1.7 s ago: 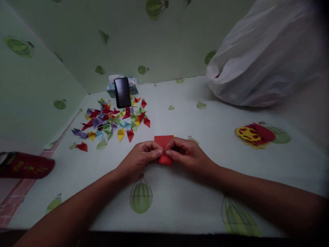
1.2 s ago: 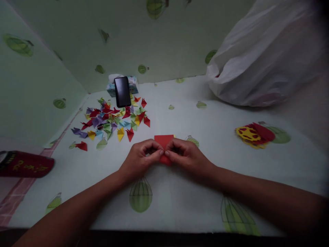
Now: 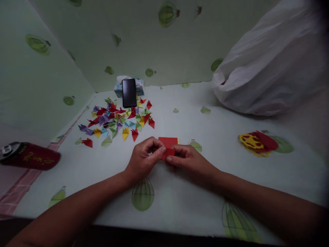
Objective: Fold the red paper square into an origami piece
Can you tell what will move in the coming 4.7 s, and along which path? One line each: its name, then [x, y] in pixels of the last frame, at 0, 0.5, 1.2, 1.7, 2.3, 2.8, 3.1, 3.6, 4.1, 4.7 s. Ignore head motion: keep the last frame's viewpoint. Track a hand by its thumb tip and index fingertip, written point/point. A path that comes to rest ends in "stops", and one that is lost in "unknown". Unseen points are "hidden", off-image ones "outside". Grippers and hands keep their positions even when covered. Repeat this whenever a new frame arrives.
left hand: [165, 148]/[162, 152] [165, 148]/[162, 153] [163, 144]/[160, 148] [169, 153]/[165, 157] [171, 156]/[166, 160] [169, 151]/[166, 157] [169, 150]/[164, 156] [173, 156]/[169, 161] [171, 153]/[168, 154] [167, 150]/[165, 146]
right hand: [164, 159]/[170, 163] [164, 155]/[172, 166] [166, 154]/[171, 160] [166, 158]/[173, 164] [169, 151]/[175, 157] [169, 149]/[175, 156] [169, 148]/[174, 156] [169, 150]/[177, 158] [170, 149]/[175, 155] [170, 149]/[175, 156]

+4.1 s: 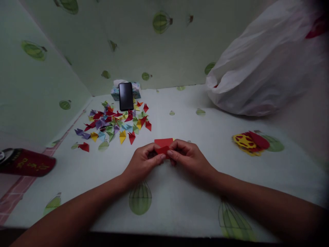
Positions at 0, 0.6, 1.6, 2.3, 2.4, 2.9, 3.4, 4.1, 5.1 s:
left hand: [167, 155]/[164, 156] [164, 152]/[161, 148] [162, 152]/[157, 149] [163, 153]/[161, 148] [162, 152]/[159, 148] [162, 150]/[157, 146] [163, 151]/[158, 148] [163, 152]/[163, 155] [164, 154]/[164, 156]

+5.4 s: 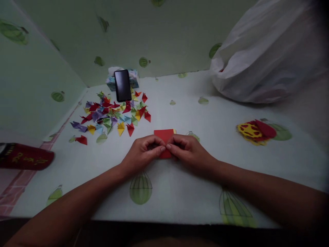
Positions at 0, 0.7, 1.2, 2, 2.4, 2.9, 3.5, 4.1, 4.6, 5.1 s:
red origami paper piece: [166, 152] [166, 148] [166, 145] [161, 143] [155, 139] [156, 142] [159, 141] [159, 138] stops
left hand: [166, 148]/[165, 151] [171, 150]/[164, 155] [167, 146]/[160, 153] [168, 148]/[167, 154] [157, 136]/[152, 144] [156, 133]/[153, 142] [159, 137]/[157, 140] [157, 138]/[150, 132] [157, 138]/[152, 133] [157, 138]/[152, 135]
right hand: [166, 145]/[173, 154] [167, 144]/[173, 153] [169, 141]/[175, 151] [163, 140]/[170, 150] [156, 133]/[163, 142] [159, 137]/[164, 143] [161, 134]/[165, 142] [161, 135]/[164, 139] [160, 137]/[162, 132] [163, 137]/[162, 134]

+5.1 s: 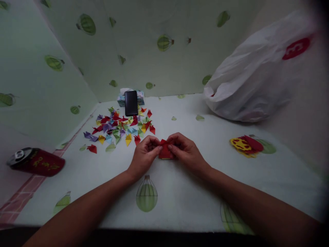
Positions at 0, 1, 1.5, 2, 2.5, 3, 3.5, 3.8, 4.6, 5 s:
left hand: [163, 147]/[159, 145] [165, 147]/[165, 143] [163, 145]/[163, 142] [165, 147]/[164, 143] [164, 147]/[163, 143] [164, 146]/[163, 146] [162, 144]/[161, 145] [165, 146]/[163, 147] [163, 146]/[163, 150] [164, 147]/[166, 149]
right hand: [168, 146]/[168, 144] [168, 143]/[169, 145] [166, 144]/[166, 144] [167, 142]/[168, 144] [165, 145]/[167, 146] [165, 147]/[168, 147] [165, 147]/[166, 147] [166, 147]/[168, 150] stops

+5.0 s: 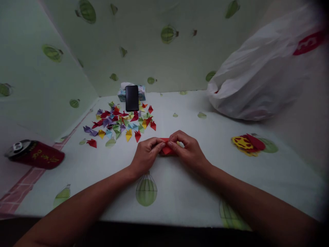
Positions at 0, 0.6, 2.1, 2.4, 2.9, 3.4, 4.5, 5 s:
left hand: [165, 143]/[167, 146] [165, 145]/[166, 150] [163, 140]/[166, 137] [164, 143]/[165, 141] [164, 143]/[165, 139] [164, 141]/[162, 139] [165, 142]/[163, 146] [169, 148]/[164, 153]
right hand: [169, 141]/[170, 146] [170, 140]/[170, 145] [170, 138]/[174, 144] [170, 137]/[173, 140] [170, 143]/[169, 141] [168, 141]/[168, 139] [169, 141]/[170, 146] [166, 145]/[170, 150]

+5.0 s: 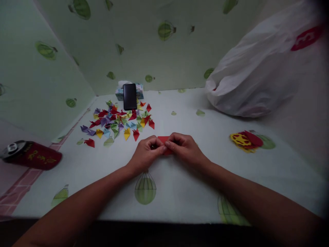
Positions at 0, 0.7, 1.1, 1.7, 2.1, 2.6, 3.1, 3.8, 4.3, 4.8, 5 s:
red origami paper piece: [166, 148] [164, 145] [165, 146] [164, 141] [165, 144] [165, 146] stops
left hand: [167, 146]/[163, 151] [165, 142]/[159, 148] [166, 143]/[162, 149] [163, 140]/[160, 137] [165, 142]/[161, 143] [166, 143]/[163, 144] [165, 142]/[165, 143] [163, 143]/[164, 141] [163, 138]/[162, 141] [162, 139]/[162, 144] [165, 140]/[163, 145]
right hand: [164, 143]/[168, 148] [165, 143]/[172, 151] [165, 141]/[168, 152] [166, 139]/[168, 136] [166, 142]/[168, 141] [165, 143]/[166, 141] [167, 142]/[162, 142] [167, 143]/[161, 143] [167, 142]/[166, 141] [166, 145]/[169, 144] [165, 146]/[168, 146]

